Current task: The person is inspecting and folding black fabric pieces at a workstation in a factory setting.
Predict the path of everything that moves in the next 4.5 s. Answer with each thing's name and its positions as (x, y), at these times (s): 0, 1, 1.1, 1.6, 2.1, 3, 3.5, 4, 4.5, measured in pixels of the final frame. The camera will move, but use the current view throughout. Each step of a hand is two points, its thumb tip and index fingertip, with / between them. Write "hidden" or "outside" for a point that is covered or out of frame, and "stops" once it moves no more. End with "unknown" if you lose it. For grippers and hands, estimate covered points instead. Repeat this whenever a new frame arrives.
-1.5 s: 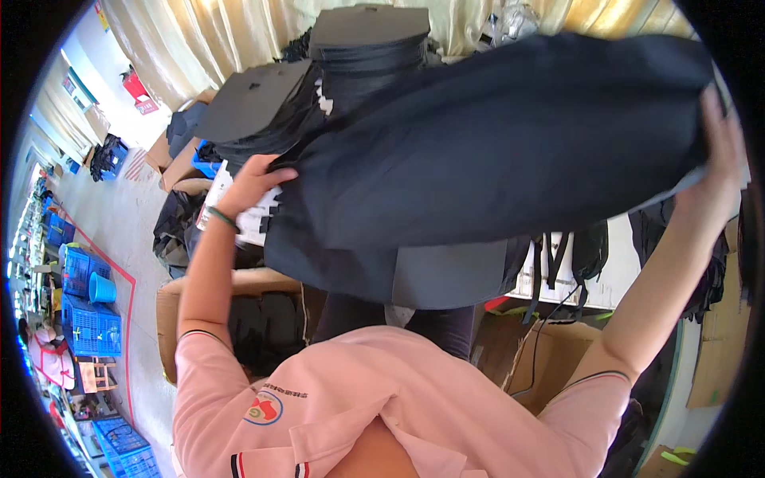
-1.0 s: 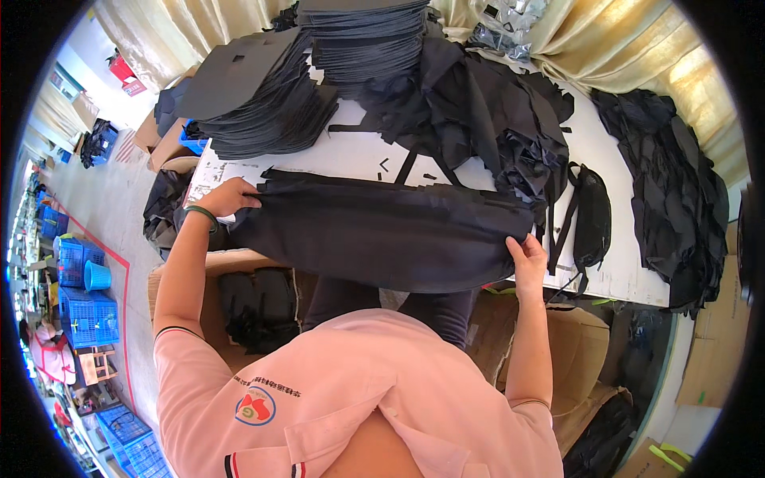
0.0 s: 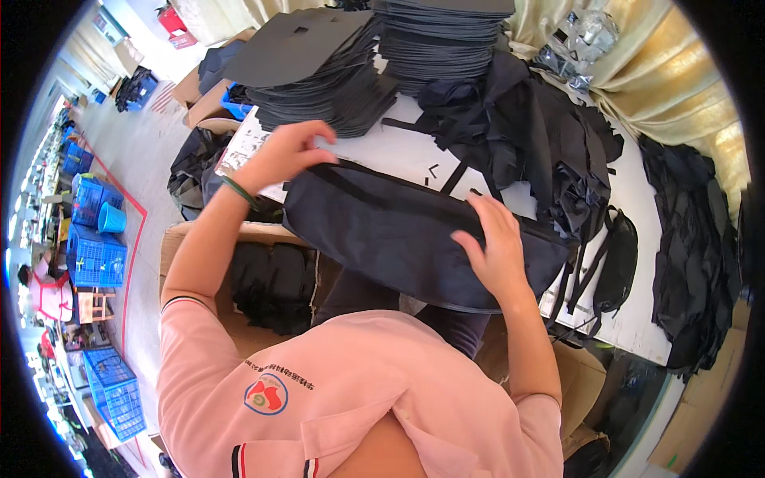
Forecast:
long black fabric panel with strap: (416, 239) (418, 232) (419, 239) (418, 242) (460, 260) (400, 243) stops
dark gray foam panel with slot: (299, 45) (343, 78) (373, 107) (403, 159) (427, 227) (492, 265) (498, 270) stops
left hand: (332, 158)/(329, 143) (272, 125)/(277, 100) (301, 157)/(313, 129) (337, 180)/(362, 159) (408, 188)/(417, 182) (303, 146)/(304, 133) (476, 244)/(493, 234) (482, 235)/(507, 221) (475, 175)/(479, 175)
right hand: (457, 240)/(476, 195) (424, 139)/(422, 137) (422, 138)/(421, 140) (438, 166)/(438, 160) (440, 196)/(432, 208) (507, 237)/(505, 209) (504, 248)/(509, 213) (501, 246)/(507, 217) (513, 167)/(523, 153)

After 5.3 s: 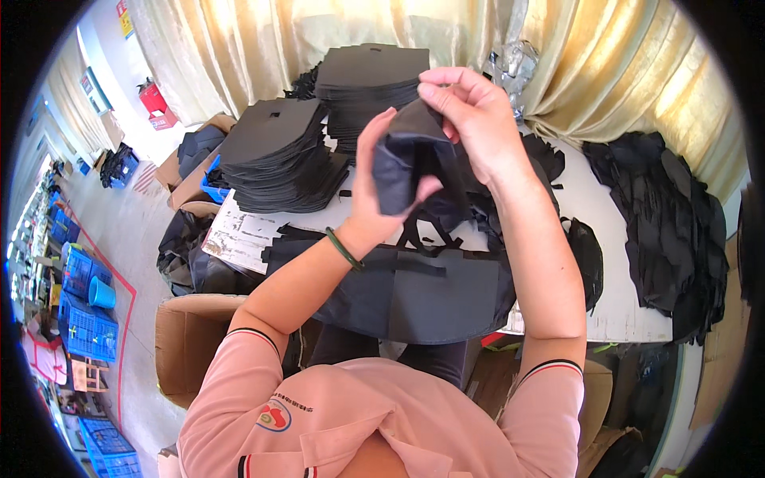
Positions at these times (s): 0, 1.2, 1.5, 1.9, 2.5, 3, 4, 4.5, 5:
long black fabric panel with strap: (418, 161) (393, 210) (430, 220) (363, 272) (369, 301) (390, 287) (369, 287) (379, 289) (379, 288)
left hand: (439, 182)/(388, 112) (324, 222)/(339, 192) (375, 251)/(374, 214) (274, 235)/(276, 223) (276, 262)/(270, 250) (300, 251)/(297, 240) (318, 223)/(321, 221) (356, 237)/(355, 219) (328, 312)/(320, 286)
right hand: (423, 92)/(423, 83) (480, 247)/(469, 227) (453, 218)/(444, 202) (506, 351)/(507, 338) (480, 298)/(485, 289) (424, 325)/(421, 281) (428, 320)/(422, 273) (396, 235)/(393, 228) (421, 247)/(418, 244)

